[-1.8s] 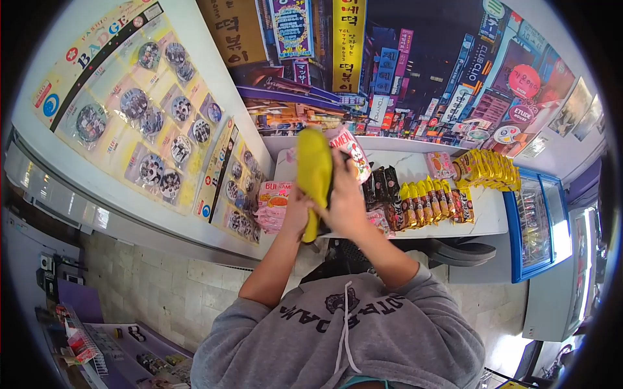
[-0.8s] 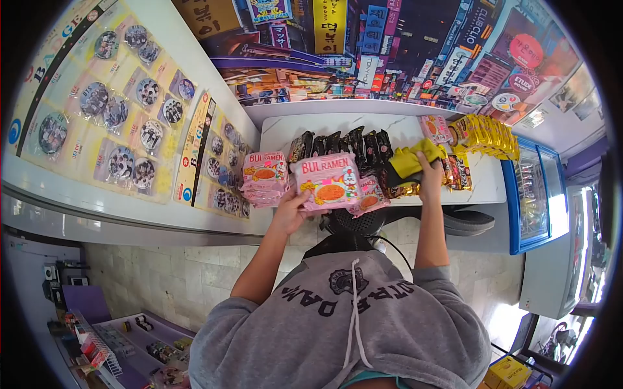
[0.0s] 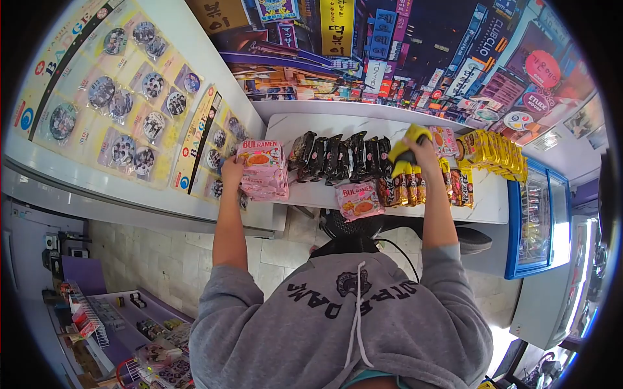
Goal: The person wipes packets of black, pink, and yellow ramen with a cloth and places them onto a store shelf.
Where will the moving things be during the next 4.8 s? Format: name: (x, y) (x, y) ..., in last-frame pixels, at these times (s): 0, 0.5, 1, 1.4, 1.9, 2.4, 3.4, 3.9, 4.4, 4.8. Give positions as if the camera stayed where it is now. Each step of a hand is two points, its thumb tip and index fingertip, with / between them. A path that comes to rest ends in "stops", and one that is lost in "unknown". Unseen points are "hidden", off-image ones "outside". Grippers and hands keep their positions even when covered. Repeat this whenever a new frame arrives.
yellow and black cloth: (409, 149) (412, 131) (412, 131) (412, 131) (412, 131) hidden hidden hidden hidden hidden
pink Bulramen packet: (260, 156) (261, 159) (260, 158) (347, 214) outside outside hidden hidden hidden hidden
stack of pink Bulramen packets: (263, 175) (251, 179) (241, 180) (351, 284) outside outside hidden hidden hidden hidden
left hand: (242, 156)/(240, 158) (244, 160)/(246, 162) (243, 161)/(251, 160) (317, 213)/(329, 192) (370, 371)/(403, 363) outside unknown
right hand: (408, 137)/(412, 134) (286, 151)/(287, 163) (274, 152)/(270, 158) (370, 234)/(386, 208) outside outside unknown

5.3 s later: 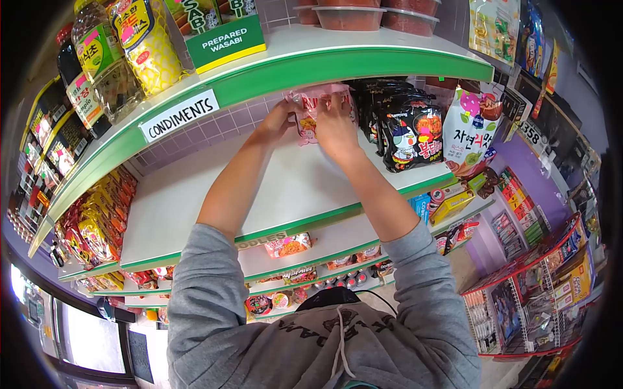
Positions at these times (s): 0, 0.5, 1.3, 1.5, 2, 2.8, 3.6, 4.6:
pink Bulramen packet: (313, 119) (316, 118) (337, 110) (332, 111) (330, 115) (339, 117) hidden hidden
stack of pink Bulramen packets: (319, 97) (323, 95) (337, 90) (334, 90) (333, 92) (333, 92) hidden hidden
left hand: (300, 108)/(306, 104) (308, 102)/(314, 99) (305, 89)/(311, 94) (308, 90)/(315, 98) (288, 84)/(301, 85) (290, 116)/(276, 127) outside unknown
right hand: (324, 121)/(329, 102) (329, 125)/(329, 105) (328, 127)/(321, 107) (332, 126)/(325, 108) (340, 153)/(332, 133) (357, 205)/(345, 188) outside unknown

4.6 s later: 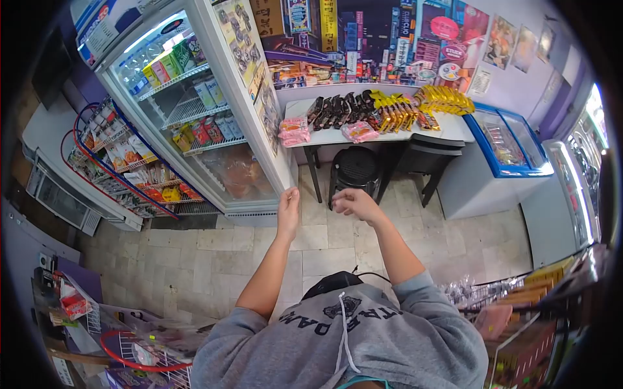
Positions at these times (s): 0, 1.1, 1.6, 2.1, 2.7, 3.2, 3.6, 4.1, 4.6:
pink Bulramen packet: (359, 132) (356, 128) (353, 127) (318, 106) (297, 115) (353, 114) (401, 300) outside hidden
stack of pink Bulramen packets: (294, 131) (294, 131) (294, 131) (294, 131) (293, 127) (359, 108) (435, 293) outside hidden
left hand: (295, 192)/(297, 189) (336, 138)/(336, 145) (349, 136)/(347, 144) (308, 122)/(307, 123) (286, 123)/(290, 129) (339, 119)/(337, 111) (397, 273)/(420, 258) outside unknown
right hand: (337, 203)/(334, 200) (363, 137)/(364, 139) (363, 136)/(372, 138) (329, 117)/(330, 118) (300, 117)/(307, 123) (356, 123)/(376, 121) (389, 310)/(417, 321) outside unknown

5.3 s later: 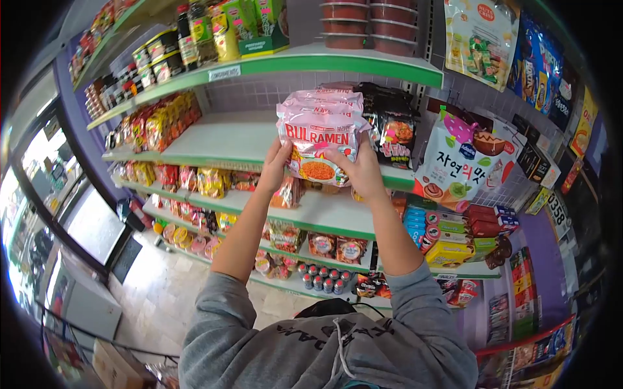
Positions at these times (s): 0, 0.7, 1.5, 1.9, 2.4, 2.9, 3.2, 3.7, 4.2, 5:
pink Bulramen packet: (319, 149) (315, 131) (320, 125) (318, 125) (321, 124) (327, 130) stops
left hand: (287, 141)/(295, 133) (303, 90)/(311, 101) (319, 91)/(328, 102) (302, 84)/(312, 96) (297, 84)/(309, 95) (243, 148)/(245, 148) (240, 272)/(244, 261) outside unknown
right hand: (328, 151)/(348, 123) (311, 145)/(314, 124) (312, 146)/(311, 120) (308, 145)/(315, 115) (305, 144)/(321, 114) (310, 174)/(314, 140) (276, 253)/(264, 224) outside unknown

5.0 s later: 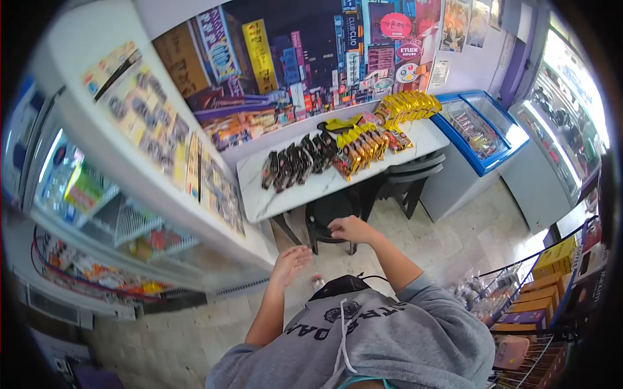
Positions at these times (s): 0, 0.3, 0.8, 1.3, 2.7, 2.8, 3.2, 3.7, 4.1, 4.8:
yellow and black cloth: (340, 124) (340, 124) (340, 124) (347, 129) (404, 151) (436, 158) (490, 269) (452, 383) outside outside
pink Bulramen packet: (369, 119) (369, 119) (369, 119) (366, 119) (392, 145) (410, 165) (450, 270) (467, 368) outside outside
left hand: (300, 248)/(306, 248) (305, 181)/(310, 182) (326, 147)/(330, 150) (341, 138)/(343, 141) (382, 154)/(390, 151) (400, 173)/(407, 169) (445, 281)/(457, 270) (438, 362)/(450, 354) outside outside
right hand: (334, 235)/(332, 227) (348, 148)/(348, 146) (357, 113)/(355, 110) (365, 125)/(368, 128) (432, 142)/(431, 136) (458, 157)/(460, 148) (468, 276)/(476, 263) (449, 367)/(469, 360) outside outside

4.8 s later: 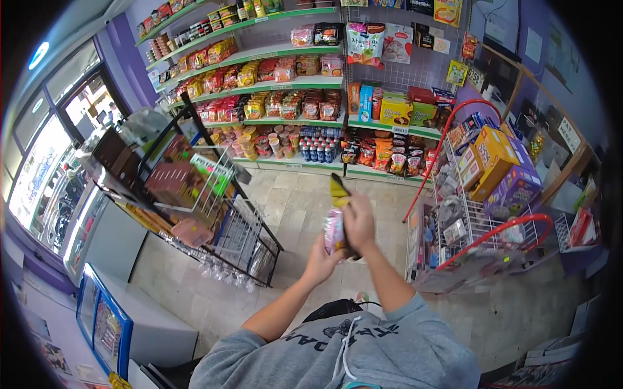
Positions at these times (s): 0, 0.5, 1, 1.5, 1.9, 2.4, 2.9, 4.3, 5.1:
yellow and black cloth: (340, 197) (352, 133) (342, 138) (336, 82) (316, 50) (308, 51) (309, 51) (288, 81) (337, 279)
pink Bulramen packet: (335, 231) (339, 134) (325, 90) (313, 52) (299, 31) (294, 32) (292, 31) (300, 29) hidden
left hand: (346, 248)/(337, 229) (343, 161)/(334, 152) (321, 107)/(324, 108) (307, 69)/(305, 67) (295, 43)/(293, 41) (296, 45)/(290, 35) (296, 43)/(290, 35) (281, 88)/(279, 89) (346, 293)/(343, 287)
right hand: (347, 205)/(346, 200) (351, 134)/(350, 128) (344, 115)/(332, 112) (329, 64)/(331, 61) (309, 38)/(312, 37) (303, 42)/(309, 35) (303, 41)/(311, 33) (291, 75)/(283, 74) (325, 258)/(319, 266)

